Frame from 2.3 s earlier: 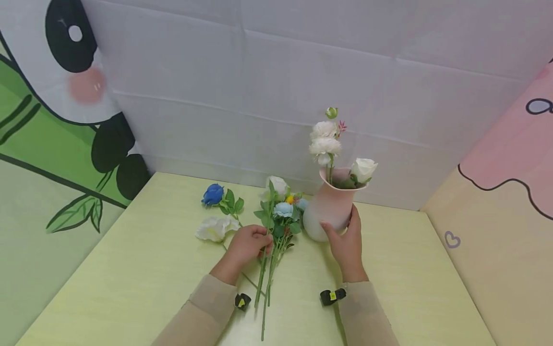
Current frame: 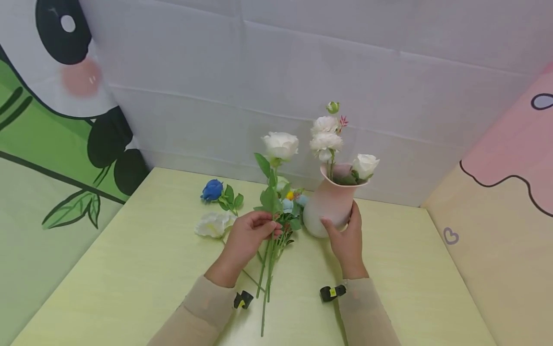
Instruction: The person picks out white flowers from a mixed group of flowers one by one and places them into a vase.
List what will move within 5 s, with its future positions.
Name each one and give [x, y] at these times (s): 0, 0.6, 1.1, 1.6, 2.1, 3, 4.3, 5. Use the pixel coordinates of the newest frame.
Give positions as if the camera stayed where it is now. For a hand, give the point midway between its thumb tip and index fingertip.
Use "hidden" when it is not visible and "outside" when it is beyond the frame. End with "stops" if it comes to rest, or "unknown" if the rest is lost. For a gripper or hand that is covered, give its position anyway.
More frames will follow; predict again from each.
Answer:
white rose with leafy stem: [275, 183] [272, 180] [283, 163] [271, 136] [270, 114] [254, 96] [291, 101] [338, 105]
left hand: [269, 220] [274, 219] [281, 203] [278, 179] [283, 159] [285, 132] [310, 143] [328, 153]

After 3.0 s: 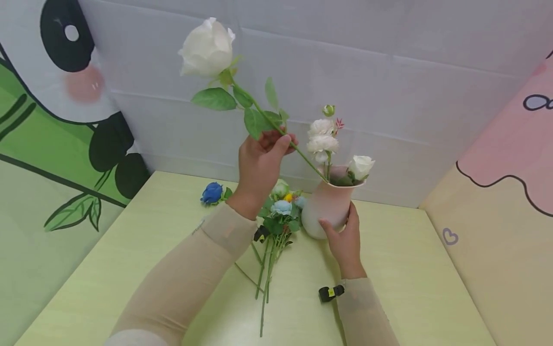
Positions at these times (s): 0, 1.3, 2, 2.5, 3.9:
white rose with leafy stem: [251, 100] [287, 104] [333, 107] [351, 121] [356, 147]
left hand: [281, 134] [306, 145] [324, 155] [333, 162] [331, 160]

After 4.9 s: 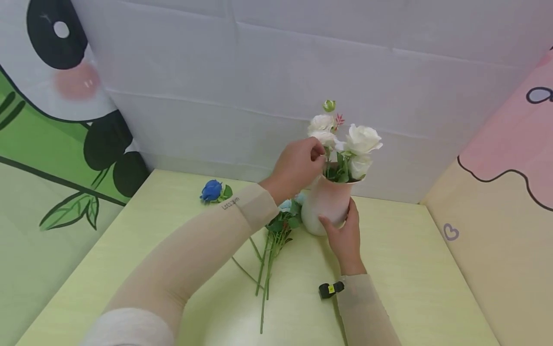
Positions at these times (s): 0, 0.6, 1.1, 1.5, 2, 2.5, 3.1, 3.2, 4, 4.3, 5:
white iris flower: hidden [218, 233] [218, 233] [218, 233] [218, 233] [218, 233] [218, 233] [216, 230] [215, 226] [214, 225] [215, 207]
left hand: [316, 157] [286, 176] [252, 192] [224, 203] [215, 218] [216, 241] [220, 249] [220, 251] [221, 244] [221, 244] [225, 222]

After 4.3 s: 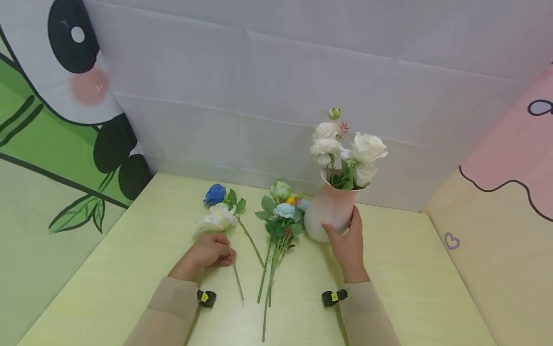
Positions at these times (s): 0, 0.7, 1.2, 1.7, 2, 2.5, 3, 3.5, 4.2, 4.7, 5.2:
white iris flower: [221, 229] [223, 211] [228, 205] [229, 201] [235, 201] [247, 196] [252, 191] [264, 181] [270, 133] [276, 111] [291, 110]
left hand: [223, 248] [229, 227] [236, 220] [238, 220] [242, 222] [252, 220] [257, 214] [267, 204] [284, 161] [292, 137] [304, 137]

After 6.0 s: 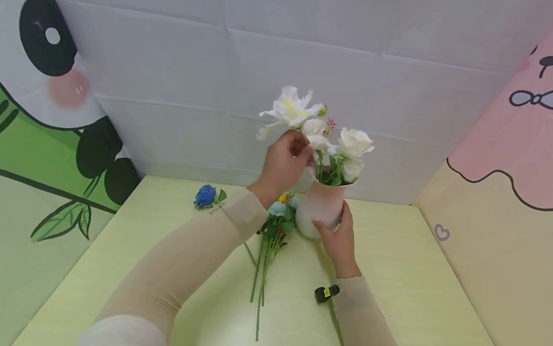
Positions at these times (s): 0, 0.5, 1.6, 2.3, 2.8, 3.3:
white iris flower: [296, 121] [306, 127] [316, 152] [316, 163] [317, 170] [317, 170]
left hand: [304, 148] [309, 152] [311, 162] [301, 180] [296, 188] [265, 213]

